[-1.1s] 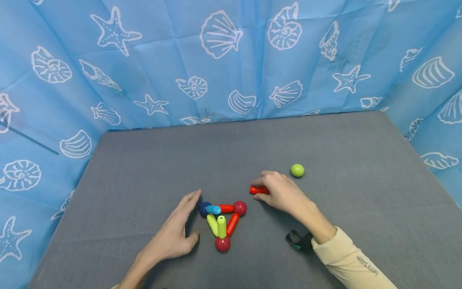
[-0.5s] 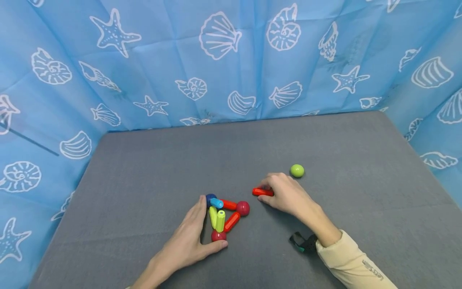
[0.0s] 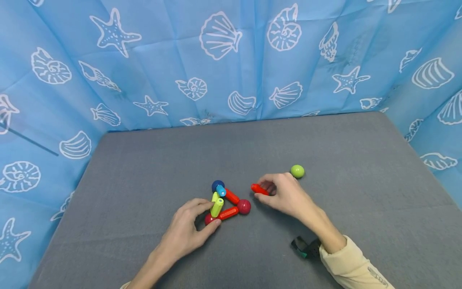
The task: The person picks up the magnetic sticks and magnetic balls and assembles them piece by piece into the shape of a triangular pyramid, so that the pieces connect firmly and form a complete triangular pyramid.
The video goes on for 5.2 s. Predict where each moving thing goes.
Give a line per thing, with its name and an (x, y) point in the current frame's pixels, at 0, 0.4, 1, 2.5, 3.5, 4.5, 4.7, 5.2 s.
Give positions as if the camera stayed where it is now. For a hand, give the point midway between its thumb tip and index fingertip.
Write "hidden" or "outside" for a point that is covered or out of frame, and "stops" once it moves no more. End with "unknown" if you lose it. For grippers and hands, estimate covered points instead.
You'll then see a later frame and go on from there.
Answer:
magnetic stick and ball triangle frame: (225, 203) (225, 203) (225, 202) (226, 200) (228, 201) (234, 207) stops
red magnetic stick: (260, 190) (250, 192) (239, 200) (235, 198) (236, 198) (243, 207) stops
green magnetic ball: (297, 171) (297, 171) (297, 171) (297, 171) (297, 171) (292, 175) (292, 177) (277, 177)
left hand: (223, 214) (223, 213) (224, 210) (225, 205) (223, 211) (227, 215) stops
right hand: (261, 193) (251, 197) (241, 204) (235, 198) (298, 172) (294, 175) (294, 177) (277, 179)

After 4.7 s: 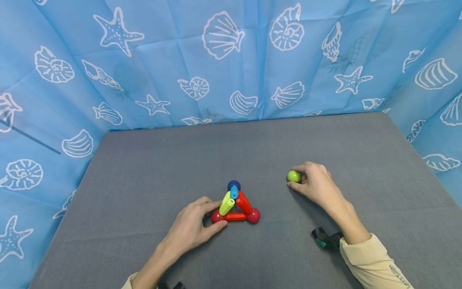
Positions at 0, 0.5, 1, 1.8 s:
green magnetic ball: (294, 177) (279, 177) (249, 188) (236, 197)
right hand: (295, 177) (279, 179) (249, 190) (235, 200)

